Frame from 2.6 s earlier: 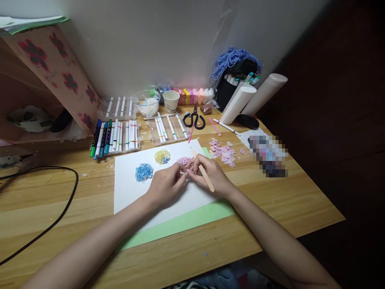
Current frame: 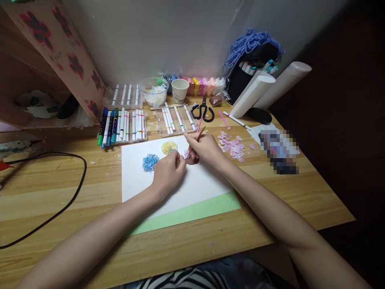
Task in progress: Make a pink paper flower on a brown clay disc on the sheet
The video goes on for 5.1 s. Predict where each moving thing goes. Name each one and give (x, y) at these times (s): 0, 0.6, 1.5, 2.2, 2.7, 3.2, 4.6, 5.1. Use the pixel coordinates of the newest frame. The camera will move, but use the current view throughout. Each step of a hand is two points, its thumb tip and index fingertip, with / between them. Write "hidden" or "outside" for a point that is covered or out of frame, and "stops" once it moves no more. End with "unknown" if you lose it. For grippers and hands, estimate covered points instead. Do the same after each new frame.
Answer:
wooden sculpting stick: (196, 141) (259, 138) (249, 138) (245, 141) (223, 153) (209, 165) (211, 164) (212, 163)
small pink paper petal: hidden hidden hidden (230, 139) (205, 156) (192, 163) (188, 162) (188, 162)
left hand: (181, 158)/(180, 164) (183, 160)/(182, 166) (186, 162)/(183, 169) (185, 161)/(181, 168) (192, 164)/(190, 165) (189, 164)/(188, 166) (184, 161)/(182, 164) (182, 161)/(182, 160)
right hand: (184, 134)/(191, 151) (241, 123)/(233, 129) (233, 135)/(244, 137) (227, 138)/(237, 140) (205, 155)/(217, 153) (194, 163)/(204, 163) (200, 155)/(194, 166) (200, 155)/(195, 165)

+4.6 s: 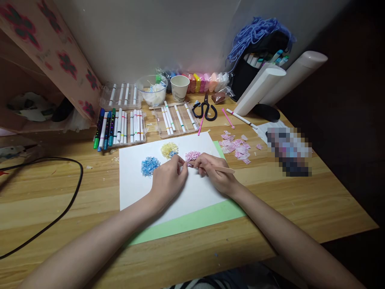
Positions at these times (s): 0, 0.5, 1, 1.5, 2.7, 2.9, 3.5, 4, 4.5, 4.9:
wooden sculpting stick: (215, 168) (216, 168) (215, 168) (216, 167) (210, 158) (206, 149) (207, 141) (217, 157) (207, 158) (204, 149)
right hand: (202, 159)/(195, 170) (203, 158)/(197, 169) (201, 160)/(195, 169) (202, 158)/(196, 169) (201, 149)/(197, 162) (194, 142)/(194, 158) (196, 132)/(194, 152) (205, 148)/(205, 161) (194, 152)/(197, 165) (191, 144)/(194, 159)

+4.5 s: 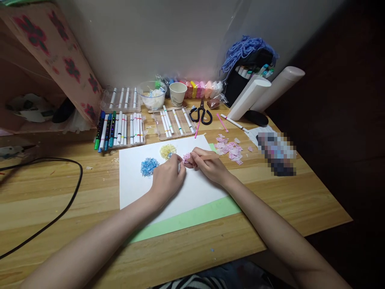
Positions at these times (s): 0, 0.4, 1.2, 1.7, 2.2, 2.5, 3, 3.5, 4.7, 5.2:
wooden sculpting stick: (204, 158) (201, 150) (200, 146) (193, 141) (198, 148) (201, 147) (233, 149) (230, 147) (210, 162) (222, 166)
small pink paper petal: hidden hidden hidden hidden hidden hidden hidden (220, 146) (192, 165) (188, 163)
left hand: (181, 164)/(180, 162) (181, 164)/(180, 161) (180, 165)/(179, 162) (180, 164)/(180, 161) (181, 164)/(180, 162) (180, 165)/(180, 162) (184, 167)/(184, 170) (181, 165)/(181, 171) (188, 166)/(186, 166) (185, 162)/(183, 164)
right hand: (191, 153)/(195, 165) (189, 146)/(192, 160) (188, 141)/(191, 157) (182, 139)/(188, 156) (187, 143)/(189, 159) (189, 141)/(192, 158) (222, 145)/(221, 148) (223, 149)/(225, 151) (194, 165)/(203, 163) (211, 152)/(202, 166)

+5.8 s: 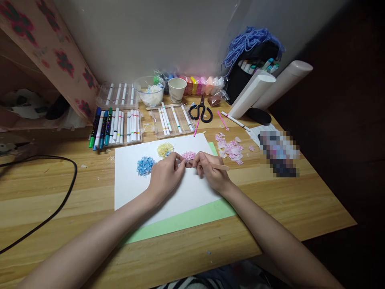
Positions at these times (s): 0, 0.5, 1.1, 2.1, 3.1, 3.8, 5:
wooden sculpting stick: (212, 165) (205, 156) (202, 140) (230, 141) (232, 145) (209, 165) (216, 161)
small pink paper petal: hidden hidden hidden hidden (211, 144) (190, 166) (189, 161)
left hand: (183, 162)/(182, 163) (175, 155)/(179, 158) (176, 156)/(179, 158) (181, 163)/(184, 162) (182, 166)/(185, 167) (187, 167)/(186, 168) (187, 161)/(185, 164)
right hand: (199, 153)/(195, 169) (194, 145)/(192, 163) (187, 133)/(191, 155) (225, 141)/(225, 141) (213, 144)/(222, 144) (194, 166)/(199, 163) (200, 152)/(207, 165)

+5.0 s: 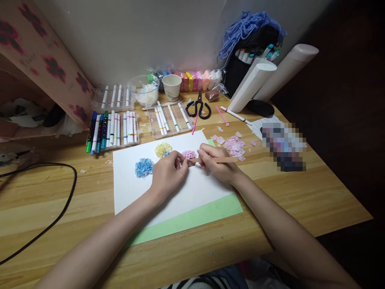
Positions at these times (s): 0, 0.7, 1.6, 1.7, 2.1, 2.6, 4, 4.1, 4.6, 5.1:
wooden sculpting stick: (214, 160) (211, 160) (199, 138) (214, 134) (226, 148) (227, 148) (234, 149) (222, 160) (212, 163) (214, 160)
small pink paper petal: hidden hidden hidden hidden hidden (214, 145) (213, 152) (200, 160) (194, 163) (194, 166)
left hand: (185, 161)/(183, 164) (183, 161)/(181, 165) (179, 161)/(178, 166) (179, 161)/(177, 167) (180, 162)/(178, 169) (179, 162)/(177, 170) (184, 162)/(183, 168) (189, 165)/(188, 166) stops
right hand: (196, 151)/(205, 164) (194, 151)/(202, 163) (184, 129)/(193, 147) (200, 121)/(203, 140) (212, 147)/(215, 148) (215, 150)/(219, 150) (214, 151)/(225, 150) (203, 161)/(213, 159) (194, 169)/(203, 162) (194, 167)/(204, 159)

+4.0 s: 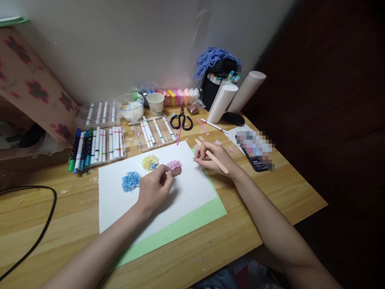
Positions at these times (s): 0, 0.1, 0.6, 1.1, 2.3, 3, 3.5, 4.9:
wooden sculpting stick: (212, 157) (203, 168) (194, 171) (196, 168) (198, 169) (195, 164) (176, 147) (218, 153)
small pink paper petal: (195, 161) (184, 169) (179, 173) (180, 176) (176, 170) (172, 168) (173, 167) hidden
left hand: (170, 173)/(170, 178) (175, 175)/(175, 175) (176, 174)/(174, 175) (177, 175)/(176, 176) (173, 168)/(171, 172) (168, 166)/(170, 172) (167, 167)/(170, 172) (177, 187)/(177, 196)
right hand: (196, 160)/(205, 158) (187, 170)/(195, 167) (179, 178)/(186, 171) (179, 177)/(187, 168) (183, 162)/(186, 172) (181, 156)/(184, 168) (163, 142)/(174, 160) (209, 157)/(212, 156)

